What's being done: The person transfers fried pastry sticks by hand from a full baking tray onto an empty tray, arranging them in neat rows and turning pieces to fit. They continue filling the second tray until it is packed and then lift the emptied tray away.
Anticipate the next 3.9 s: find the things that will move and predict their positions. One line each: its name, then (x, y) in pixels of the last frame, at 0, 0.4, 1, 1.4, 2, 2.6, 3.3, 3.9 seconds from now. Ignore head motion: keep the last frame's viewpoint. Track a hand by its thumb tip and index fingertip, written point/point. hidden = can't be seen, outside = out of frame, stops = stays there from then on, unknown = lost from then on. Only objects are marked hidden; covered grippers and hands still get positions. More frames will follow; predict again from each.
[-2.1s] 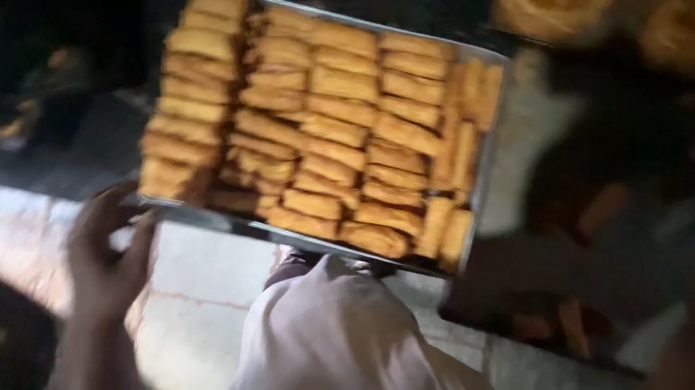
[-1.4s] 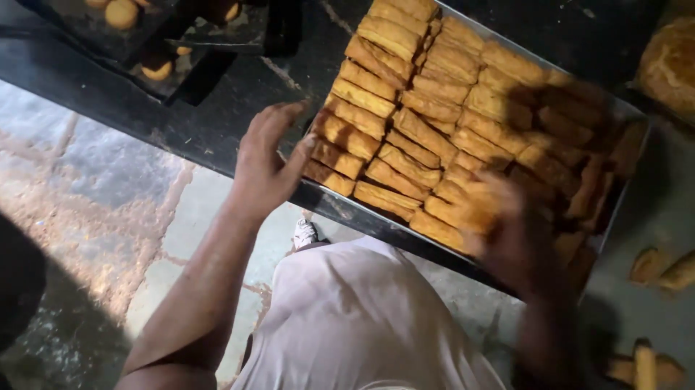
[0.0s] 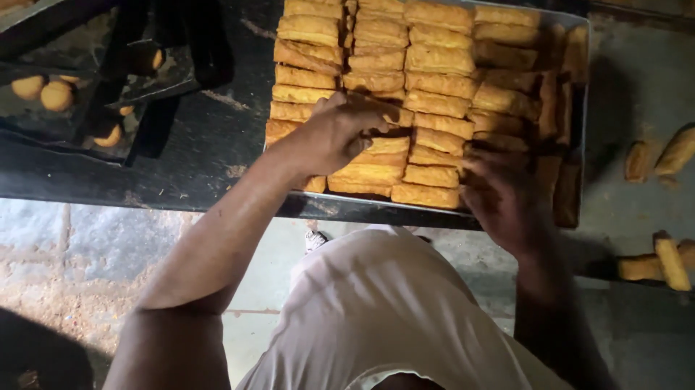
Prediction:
pair of yellowish pastry sticks: (669, 263) (669, 263) (669, 263) (669, 263) (669, 263) (657, 206) (520, 167) (367, 124)
left hand: (370, 143)/(387, 133) (383, 170)/(390, 146) (386, 161)/(395, 138) (383, 168)/(401, 145) (362, 188)/(364, 137) (361, 165)/(351, 137) (307, 186)/(293, 159) (257, 193)/(247, 173)
right hand: (463, 189)/(466, 161) (427, 194)/(433, 170) (405, 187)/(406, 171) (403, 189)/(409, 175) (527, 166)/(530, 158) (649, 198)/(667, 182) (644, 169)/(635, 149) (393, 124)/(371, 93)

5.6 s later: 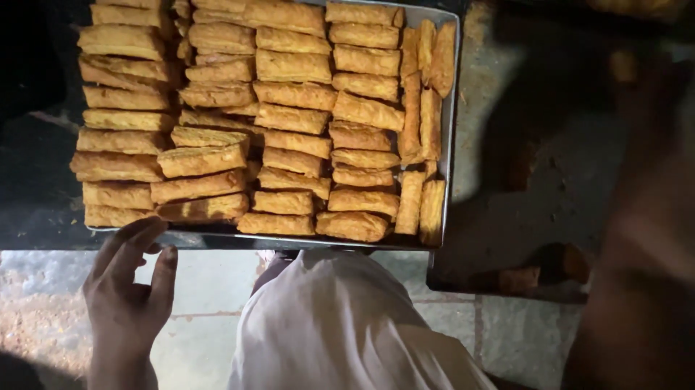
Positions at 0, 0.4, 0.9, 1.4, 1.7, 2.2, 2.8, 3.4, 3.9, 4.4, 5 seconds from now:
long golden pastry stick: hidden (573, 169) (356, 123) (211, 142) (174, 156) stops
short pastry piece: (523, 165) (523, 165) (523, 165) (523, 165) (523, 165) (523, 165) (523, 165) (535, 185) (542, 196) (211, 123) (173, 102)
left hand: (169, 244)/(160, 221) (148, 248)/(136, 228) (106, 254)/(91, 237) (95, 264)/(77, 245) (107, 261)/(96, 246) (142, 257)/(134, 245) (191, 244)/(185, 226) (178, 255)/(180, 234) (117, 269)/(102, 254) (52, 297)/(34, 282) (44, 296)/(26, 282)
right hand: (620, 75)/(666, 55) (566, 165)/(589, 137) (392, 130)/(403, 92) (265, 138)/(248, 115) (263, 137)/(251, 119) (543, 236)/(550, 210) (558, 223)/(577, 204) (456, 235)/(456, 225) (549, 198)/(562, 191) (263, 115)/(239, 83) (219, 101)/(198, 77)

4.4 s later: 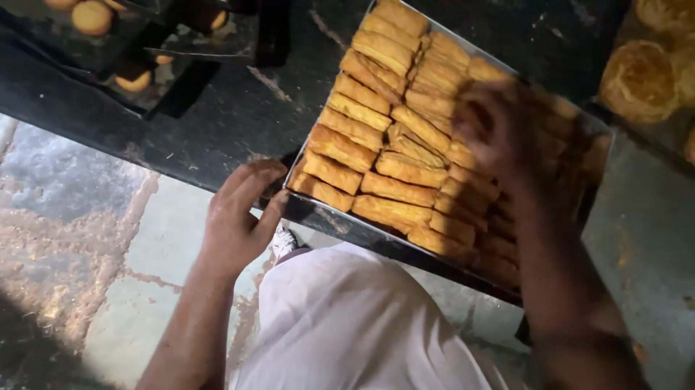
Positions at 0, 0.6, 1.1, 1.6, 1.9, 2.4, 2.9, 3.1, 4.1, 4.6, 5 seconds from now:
short pastry piece: (465, 117) (433, 88) (442, 100) stops
broken pastry chunks: (642, 339) (642, 339) (642, 339) (658, 314) (632, 329) (608, 300) (584, 136) (440, 32) (425, 30) (420, 35) (414, 61)
left hand: (282, 192)/(279, 172) (260, 188)/(256, 169) (282, 182)/(281, 172) (387, 207)/(383, 185) (426, 212)/(421, 196) (395, 197)/(402, 180) (281, 189)/(281, 172) (234, 207)/(229, 184) (201, 190)/(196, 168) (204, 185)/(199, 164) (230, 176)/(228, 156)
right hand: (466, 127)/(473, 97) (432, 100)/(431, 77) (676, 227)/(690, 218) (632, 320)/(639, 302) (584, 339)/(593, 315) (579, 314)/(595, 289) (560, 152)/(579, 124) (441, 55)/(452, 15) (448, 40)/(450, 20) (459, 46)/(460, 18) (489, 91)/(505, 46)

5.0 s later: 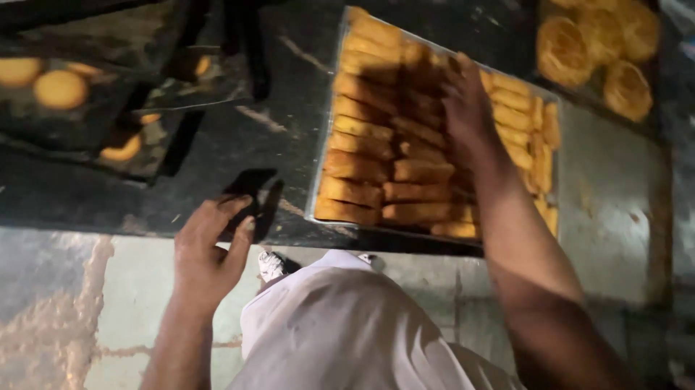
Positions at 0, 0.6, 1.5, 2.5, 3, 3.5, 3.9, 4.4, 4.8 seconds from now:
dark baking tray of pastry sticks: hidden outside outside outside (672, 228) (640, 338) (599, 283) (581, 257) (595, 263)
left hand: (249, 219)/(245, 200) (267, 204)/(264, 183) (159, 288)/(150, 275) (168, 223)/(169, 207) (301, 174)/(298, 167) (370, 214)/(378, 195) (376, 230)/(380, 212) (394, 250)/(403, 232) (405, 258)/(414, 241)
right hand: (455, 97)/(462, 57) (425, 100)/(415, 88) outside (489, 123)/(480, 106) (625, 378)/(620, 354) outside (521, 356)/(515, 343) (529, 345)/(502, 356) (533, 317)/(555, 309)

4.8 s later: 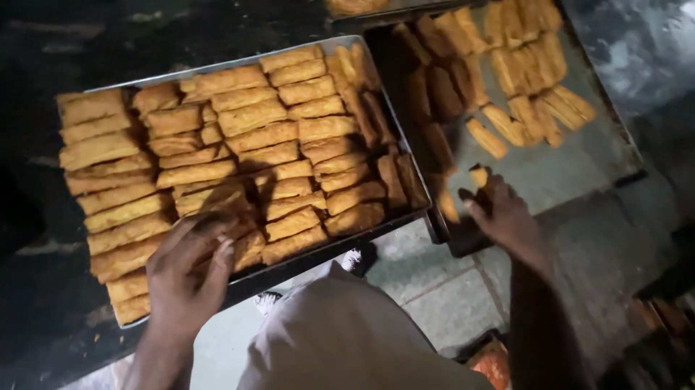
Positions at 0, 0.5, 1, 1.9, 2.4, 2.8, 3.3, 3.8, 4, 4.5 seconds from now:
pair of golden pastry sticks: (469, 188) (482, 181) (495, 171) (176, 171) stops
pair of golden pastry sticks: (495, 131) (495, 131) (495, 131) (495, 131) (495, 131) (495, 131) (495, 131) (485, 126) (449, 149) (466, 135)
left hand: (225, 242)/(223, 222) (213, 241)/(208, 226) (175, 270)/(170, 253) (40, 373)/(23, 363) (67, 347)/(52, 335) (108, 313)/(96, 300) (129, 301)/(120, 289) (213, 264)/(207, 250) (236, 252)/(232, 252) (204, 278)/(197, 264)
right hand: (467, 203)/(488, 182) (483, 206)/(498, 168) (493, 188)/(509, 165) (216, 177)/(176, 140) (222, 180)/(193, 145) (220, 177)/(190, 150) (415, 110)/(412, 90) (473, 146)/(479, 130) (450, 161)/(449, 140) (503, 143)/(490, 130)

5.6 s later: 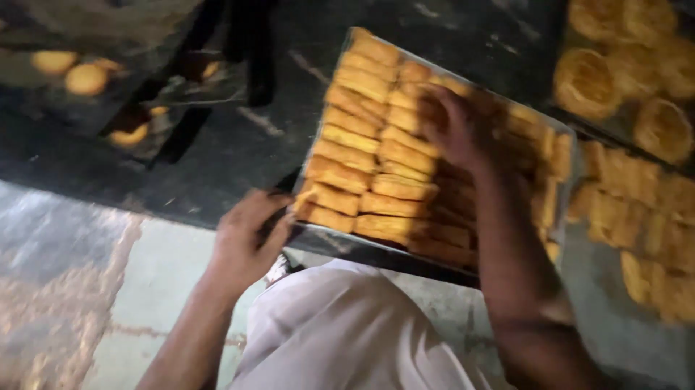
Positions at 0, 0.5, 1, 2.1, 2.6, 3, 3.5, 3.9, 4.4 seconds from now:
bunch of browned pastry sticks: (615, 222) (602, 228) (591, 233) (446, 228) (446, 224) (451, 229) (451, 228) (464, 225) (461, 217)
left hand: (286, 219)/(286, 202) (317, 220)/(319, 209) (365, 230)/(371, 215) (340, 228)/(340, 210) (380, 232)/(382, 213) (457, 217)/(475, 189) (454, 219)/(467, 200) (458, 214)/(473, 195) (372, 230)/(378, 210)
right hand: (425, 125)/(436, 89) (581, 192)/(592, 178) (574, 222)/(594, 216) (442, 266)/(437, 200) (456, 260)/(481, 199) (468, 268)/(485, 249) (487, 263)/(496, 250) (555, 240)/(560, 229) (552, 206)/(565, 196)

